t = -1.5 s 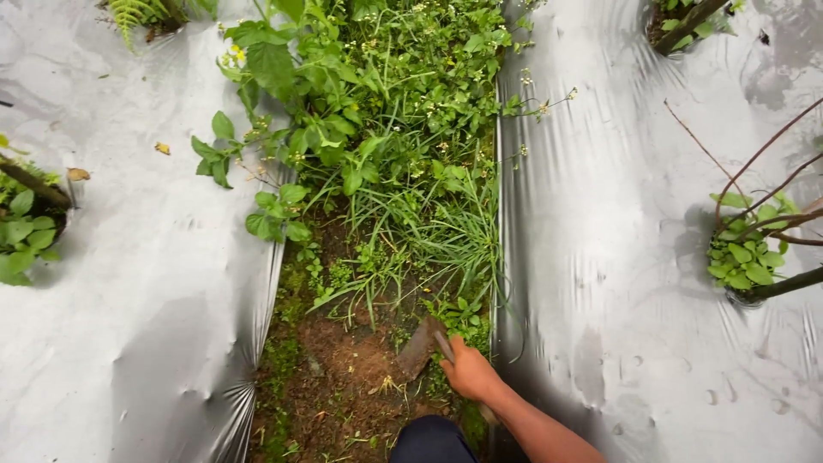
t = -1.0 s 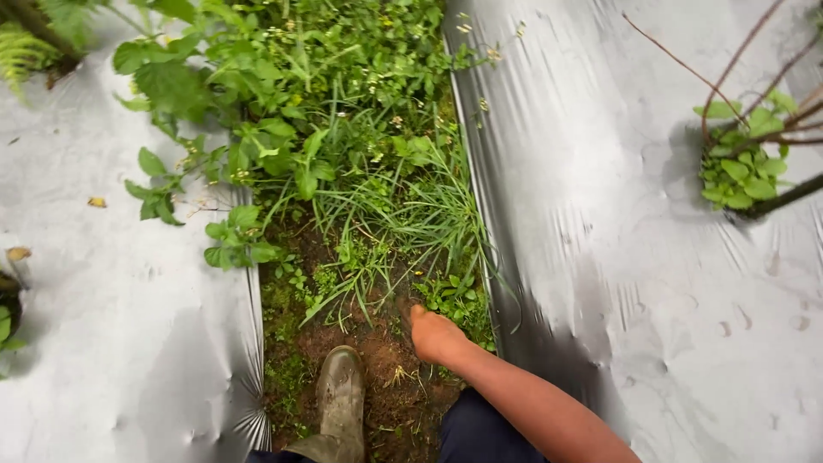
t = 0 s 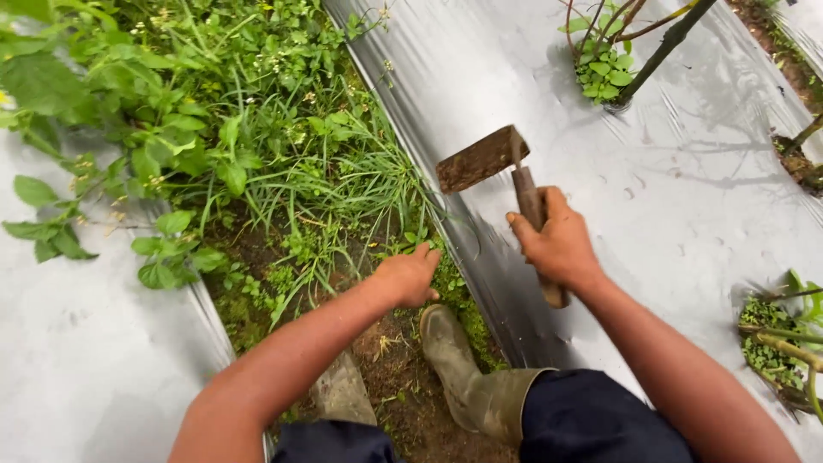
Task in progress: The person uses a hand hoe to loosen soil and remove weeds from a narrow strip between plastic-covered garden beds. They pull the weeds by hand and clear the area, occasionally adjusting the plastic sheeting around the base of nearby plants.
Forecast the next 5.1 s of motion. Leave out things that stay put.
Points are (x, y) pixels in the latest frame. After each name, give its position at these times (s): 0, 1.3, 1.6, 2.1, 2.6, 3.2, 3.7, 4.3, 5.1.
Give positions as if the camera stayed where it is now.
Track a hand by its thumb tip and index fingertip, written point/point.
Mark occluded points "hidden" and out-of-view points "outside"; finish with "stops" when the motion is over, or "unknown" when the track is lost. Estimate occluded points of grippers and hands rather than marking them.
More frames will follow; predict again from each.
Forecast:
hand hoe with wooden handle: (519, 174) (497, 194) (496, 194) (492, 194) stops
bunch of small leafy weeds: (418, 242) (418, 242) (412, 222) (416, 238) (414, 226) (422, 225) (396, 252) (405, 244) (389, 264)
left hand: (440, 295)/(435, 254) (446, 253)/(428, 248) (407, 240)/(402, 243) (437, 271)/(430, 275) (427, 247)/(422, 247) (417, 274)/(433, 254) (412, 299)/(413, 296) (392, 274)/(387, 260) (372, 284)/(377, 277)
right hand: (508, 218)/(524, 206) (491, 225)/(501, 216) (491, 226)/(500, 217) (489, 228)/(498, 217) stops

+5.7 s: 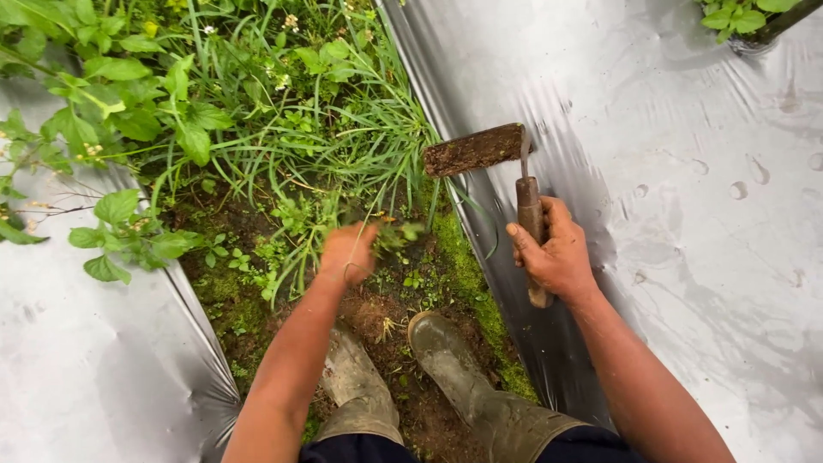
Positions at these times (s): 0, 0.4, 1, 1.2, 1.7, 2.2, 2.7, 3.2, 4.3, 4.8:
bunch of small leafy weeds: (396, 235) (407, 243) (419, 270) (408, 225) (408, 259) (379, 237) (407, 268) (393, 242) (365, 241) (349, 258)
left hand: (372, 253)/(371, 233) (386, 246)/(390, 239) (400, 272)/(405, 269) (392, 245)/(396, 242) (431, 283)/(436, 284) (376, 264)/(386, 262) (427, 293)/(435, 293) (393, 262)/(405, 256) (396, 271)/(394, 257) (379, 282)/(373, 270)

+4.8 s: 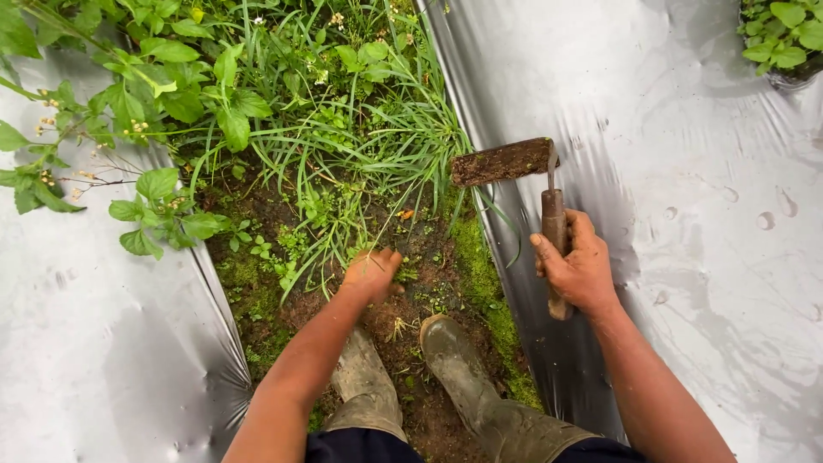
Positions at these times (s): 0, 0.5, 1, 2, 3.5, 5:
hand hoe with wooden handle: (552, 190) (550, 189) (549, 188) (385, 221) (404, 202) (413, 217)
small grass tuft: (331, 233) (331, 233) (331, 233) (330, 236) (324, 263) (327, 275)
left hand: (394, 280)/(388, 268) (370, 273)/(359, 261) (362, 262)/(365, 260) (338, 303)/(342, 301) (333, 309)/(337, 307) (343, 298)/(342, 293)
right hand: (534, 236)/(550, 223) (532, 233)/(547, 221) (526, 232)/(540, 222) (371, 244)/(377, 244) (385, 224)/(394, 226) (389, 219)/(396, 227)

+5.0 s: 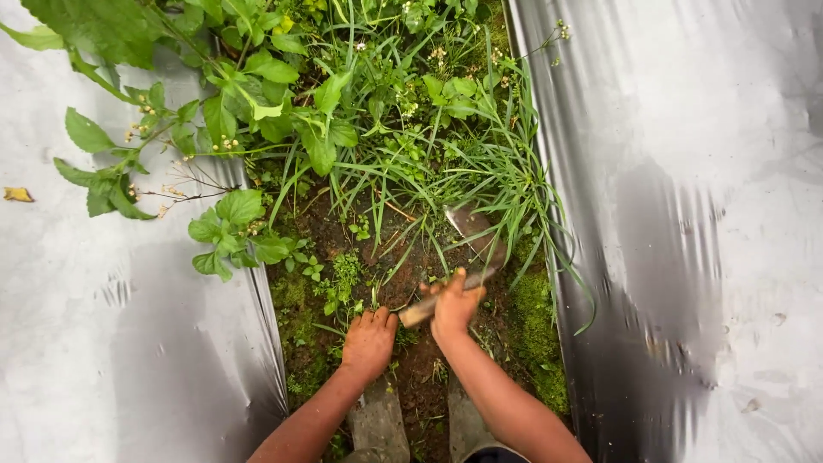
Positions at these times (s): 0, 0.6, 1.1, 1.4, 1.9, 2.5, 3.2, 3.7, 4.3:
hand hoe with wooden handle: (486, 268) (476, 228) (475, 246) (482, 257) (453, 297) (480, 237) (459, 254) (467, 277) (489, 264)
small grass tuft: (377, 306) (382, 305) (382, 306) (381, 299) (366, 291) (358, 279) (370, 283) (386, 296) (389, 312)
left hand: (388, 332)/(389, 326) (380, 339)/(392, 326) (381, 339)/(393, 326) (382, 337)/(393, 325) (394, 304)/(433, 281) (390, 304)/(390, 303) (391, 309)/(390, 307) (400, 328)/(399, 327) (402, 351)/(407, 340)
right hand: (461, 267)/(465, 274) (454, 242)/(462, 243) (458, 253)/(460, 250) (460, 273)/(458, 285) (442, 321)/(450, 322) (462, 244)/(468, 248) (448, 275)/(457, 275) (458, 294)/(466, 297) (464, 285)/(468, 288)

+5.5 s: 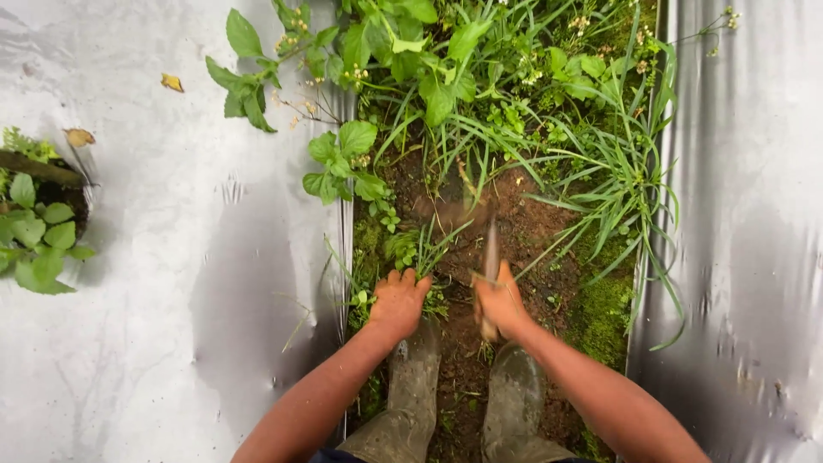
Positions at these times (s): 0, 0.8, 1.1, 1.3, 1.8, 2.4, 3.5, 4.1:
hand hoe with wooden handle: (491, 231) (498, 225) (477, 236) (507, 226) (504, 233) stops
small grass tuft: (424, 260) (410, 248) (415, 246) (419, 224) (400, 209) (408, 206) hidden hidden
broadleaf weed with small flowers: (343, 163) (343, 163) (343, 163) (343, 163) (343, 163) (343, 163) (403, 162) (430, 266)
left hand: (414, 303)/(421, 286) (402, 278)/(397, 278) (406, 277)/(407, 267) (401, 244)/(405, 231) (397, 246)/(401, 236) (391, 220)/(394, 204) (387, 203)/(387, 201) (405, 294)/(409, 294)

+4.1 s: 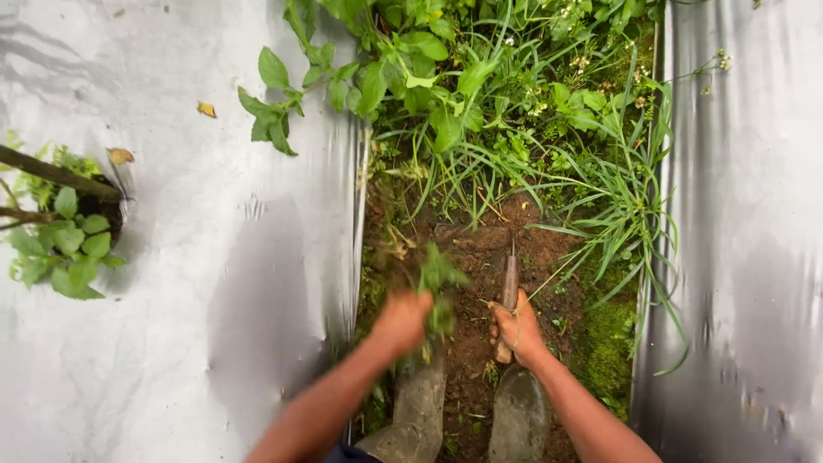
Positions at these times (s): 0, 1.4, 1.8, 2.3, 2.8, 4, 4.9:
hand hoe with wooden handle: (512, 257) (546, 268) (559, 281) (568, 288) (613, 306) (796, 252) (684, 224)
broadleaf weed with small flowers: (437, 286) (442, 222) (474, 246) (482, 251) (485, 305) hidden hidden
large long-bladed grass clump: (633, 210) (633, 210) (633, 210) (633, 210) (633, 210) (633, 210) (593, 211)
left hand: (412, 313)/(416, 313) (417, 257)/(431, 252) (435, 229)/(496, 205) (450, 233)/(463, 234) (457, 297)/(491, 286) (597, 217)/(674, 255) (596, 233)/(605, 217)
right hand: (492, 306)/(496, 300) (517, 306)/(526, 305) (530, 310)/(538, 309) (540, 321)/(551, 308) (571, 353)/(587, 349) (689, 284)/(718, 290) (641, 275)/(677, 271)

